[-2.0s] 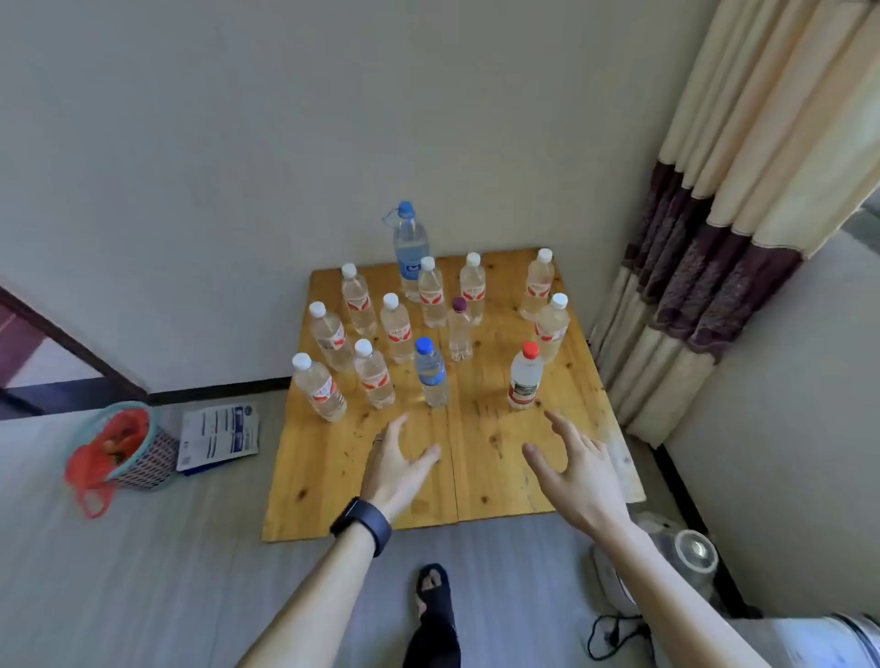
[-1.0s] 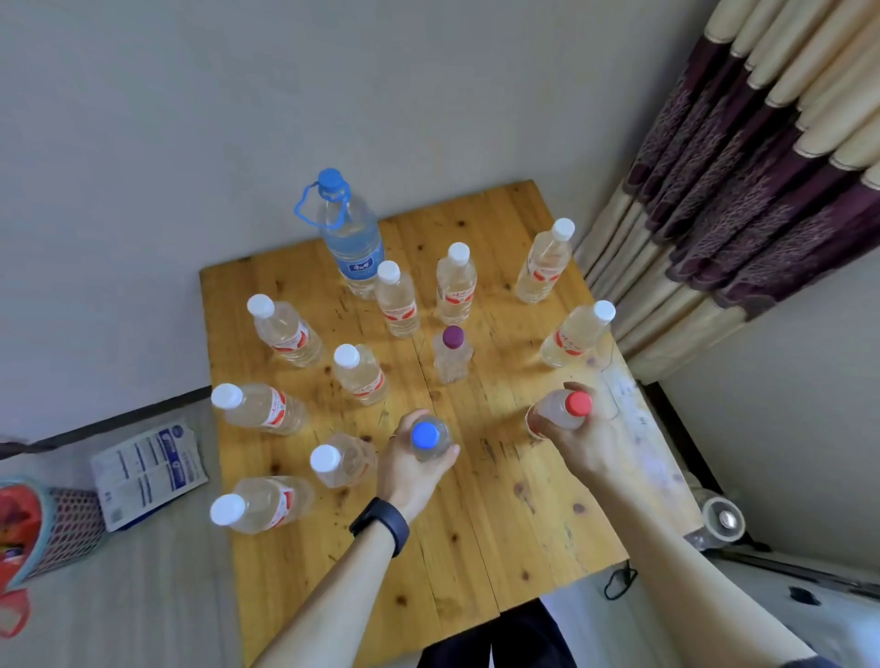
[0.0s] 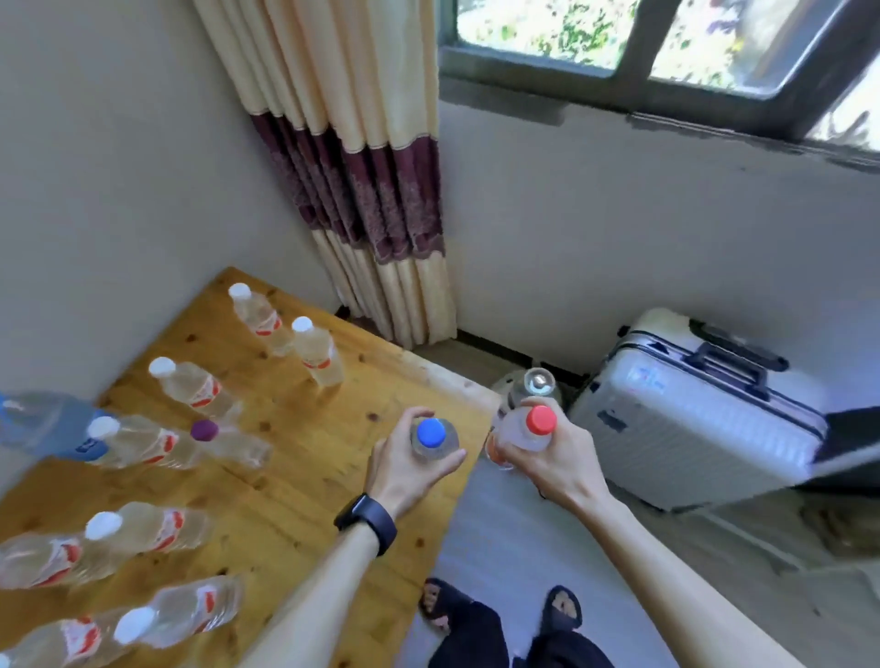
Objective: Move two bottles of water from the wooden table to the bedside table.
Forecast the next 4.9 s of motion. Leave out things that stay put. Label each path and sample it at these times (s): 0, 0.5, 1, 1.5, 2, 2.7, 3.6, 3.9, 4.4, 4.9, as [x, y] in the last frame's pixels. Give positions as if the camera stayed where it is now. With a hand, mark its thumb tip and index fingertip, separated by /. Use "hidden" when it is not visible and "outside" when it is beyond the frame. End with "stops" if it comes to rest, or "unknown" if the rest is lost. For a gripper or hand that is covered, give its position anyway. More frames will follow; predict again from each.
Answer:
small blue-capped water bottle: [433, 438] [753, 543] outside outside hidden hidden hidden hidden hidden hidden
red-capped water bottle: [521, 432] [879, 631] outside hidden hidden hidden hidden hidden hidden hidden
left hand: [466, 452]/[436, 418] [824, 606]/[799, 543] outside unknown
right hand: [503, 448]/[521, 411] outside outside unknown

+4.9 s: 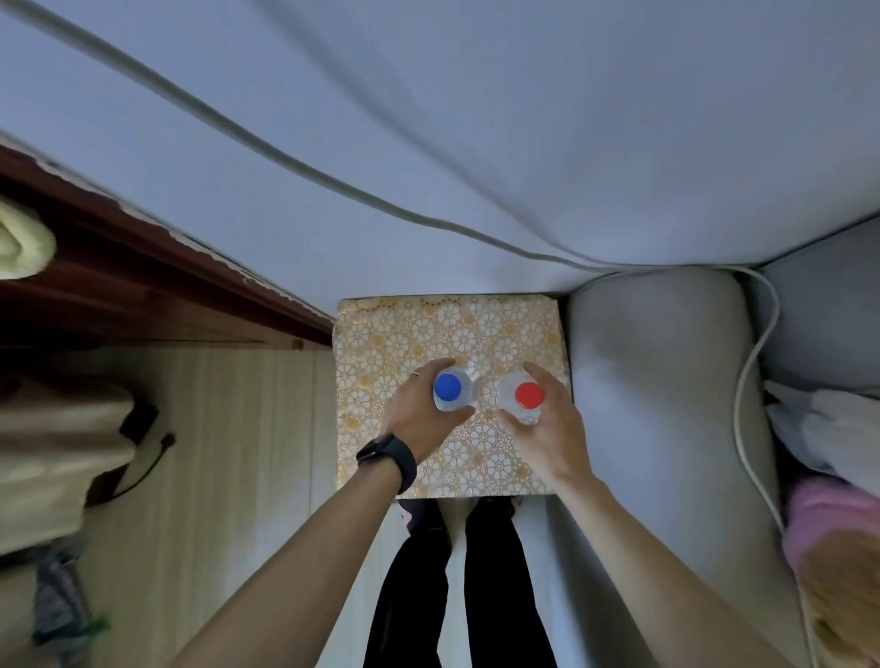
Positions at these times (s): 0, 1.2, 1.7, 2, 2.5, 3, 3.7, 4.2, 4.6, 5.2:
small blue-capped water bottle: [451, 390] [511, 286] [508, 301] [511, 296] [516, 287] [515, 284] [523, 320] [523, 320] hidden hidden
red-capped water bottle: [520, 395] [554, 291] [553, 302] [559, 302] [562, 293] [563, 291] [575, 316] [575, 316] hidden hidden
left hand: [476, 407]/[452, 359] [529, 303]/[505, 275] [521, 324]/[490, 285] [514, 321]/[491, 273] [527, 296]/[518, 264] [530, 300]/[510, 264] [428, 342]/[421, 304] outside outside unknown
right hand: [496, 411]/[525, 365] [533, 305]/[559, 279] [532, 333]/[557, 297] [540, 327]/[574, 290] [546, 299]/[568, 271] [541, 310]/[578, 277] [510, 377]/[508, 353] [28, 548]/[60, 488] outside unknown

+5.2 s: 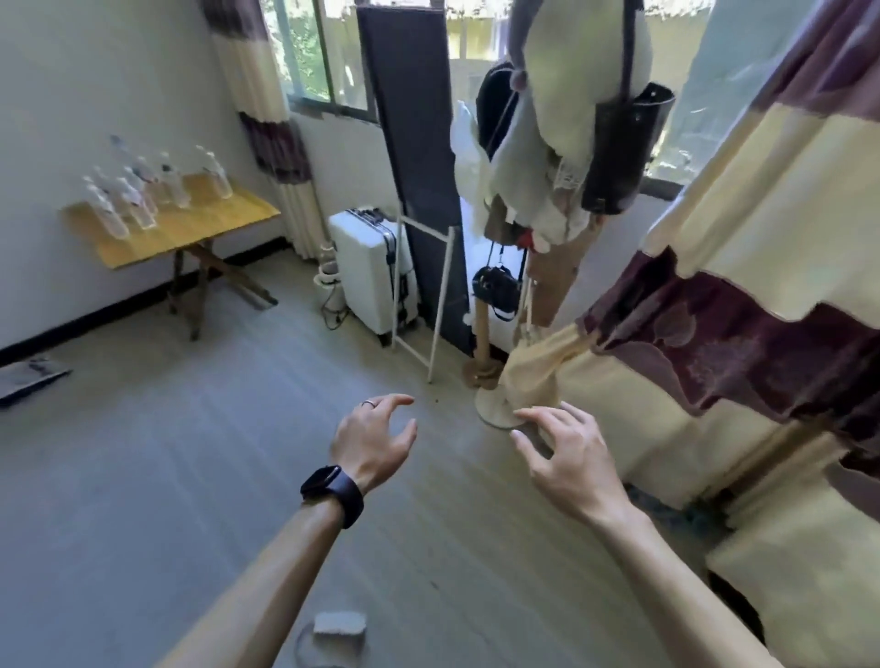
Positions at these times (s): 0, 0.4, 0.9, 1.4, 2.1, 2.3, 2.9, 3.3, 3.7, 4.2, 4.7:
white-capped water bottle with red label: [219, 176] [219, 176] [219, 176] [219, 176] [219, 176] [219, 176] [219, 176] [219, 176] [210, 180] [202, 196] [203, 197]
left hand: [416, 420]/[411, 399] [330, 310]/[324, 301] [223, 212]/[216, 207] [169, 170]/[164, 166] [130, 138]/[125, 136] [127, 133]/[124, 131] [150, 153]/[138, 152] [163, 165]/[147, 169] [163, 170]/[157, 173] [175, 173]/[169, 178] [177, 184]/[174, 177]
right hand: [516, 434]/[517, 415] [404, 293]/[404, 284] [293, 196]/[290, 189] [220, 159]/[220, 152] [169, 129]/[171, 126] [166, 128]/[169, 125] [183, 149]/[198, 148] [181, 152]/[204, 159] [189, 163]/[200, 161] [188, 178]/[189, 174] [185, 179]/[193, 176]

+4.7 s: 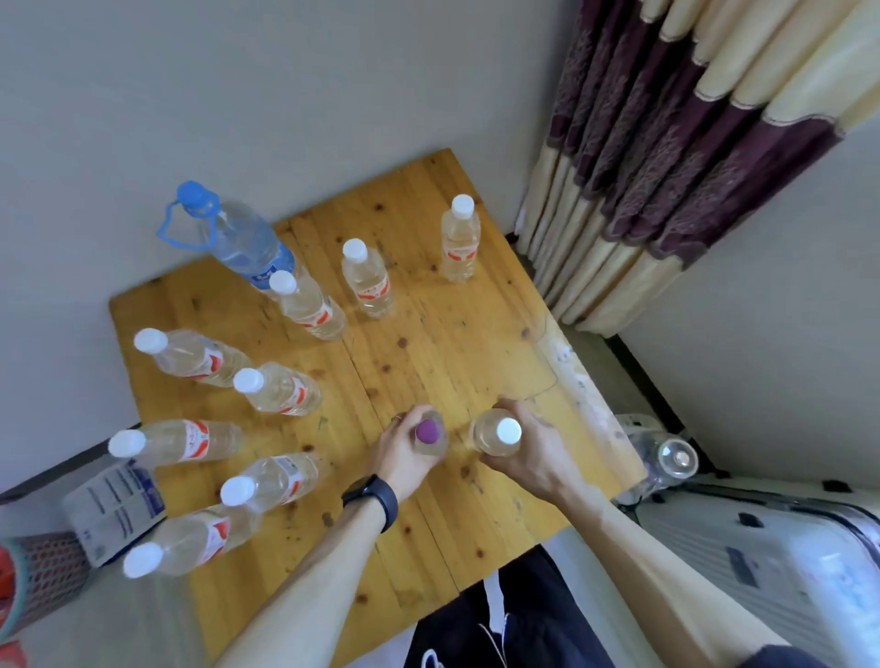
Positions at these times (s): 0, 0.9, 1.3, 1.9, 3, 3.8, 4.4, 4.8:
purple-capped water bottle: [429, 434] outside outside hidden hidden hidden hidden hidden
white-capped water bottle with red label: [494, 432] outside outside hidden hidden hidden hidden hidden
left hand: [448, 449]/[441, 413] outside outside unknown
right hand: [480, 460]/[496, 407] outside unknown

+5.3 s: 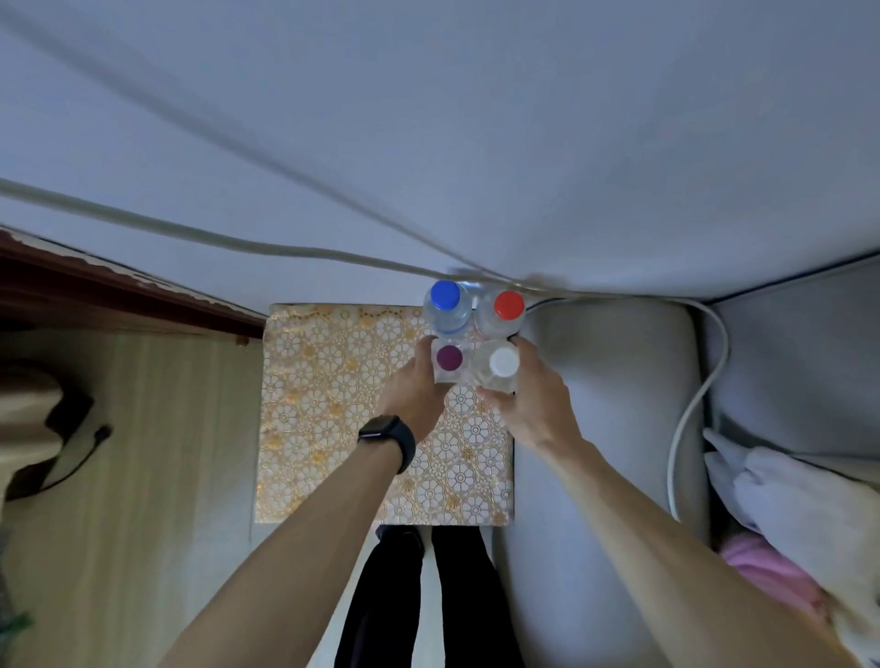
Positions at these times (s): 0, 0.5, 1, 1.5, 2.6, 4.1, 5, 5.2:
left hand: [451, 373]/[436, 344] [456, 373]/[437, 341] [439, 386]/[420, 340] [264, 544]/[261, 468] unknown
right hand: [476, 392]/[502, 343] [483, 388]/[507, 340] [492, 414]/[541, 361] [352, 580]/[353, 520] unknown

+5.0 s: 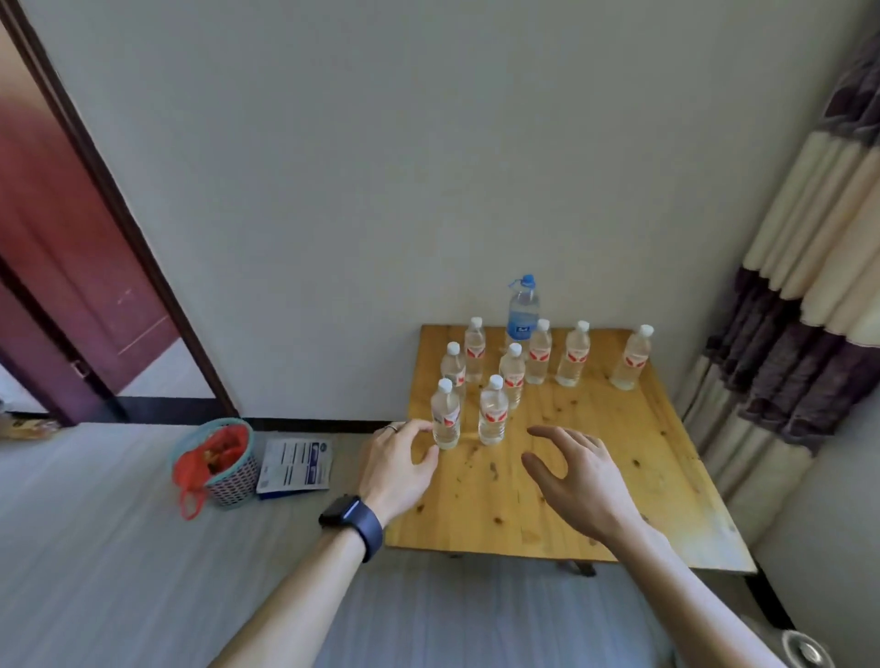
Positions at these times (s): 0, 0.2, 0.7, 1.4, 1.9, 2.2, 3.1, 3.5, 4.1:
white-capped water bottle with red label: [445, 415] [445, 415] [445, 415] [440, 417] [498, 387] [599, 449] hidden hidden hidden
white-capped water bottle with red label: [492, 410] [492, 410] [492, 410] [488, 417] [548, 411] [656, 507] hidden hidden hidden
left hand: [436, 443]/[434, 426] [428, 407]/[423, 391] [471, 393]/[434, 382] [456, 402]/[446, 385] [511, 374]/[506, 360] [613, 440]/[620, 421] unknown
right hand: [526, 453]/[530, 425] [502, 420]/[508, 398] [493, 400]/[509, 372] [474, 403]/[479, 387] [526, 384]/[547, 369] [631, 464]/[664, 457] unknown

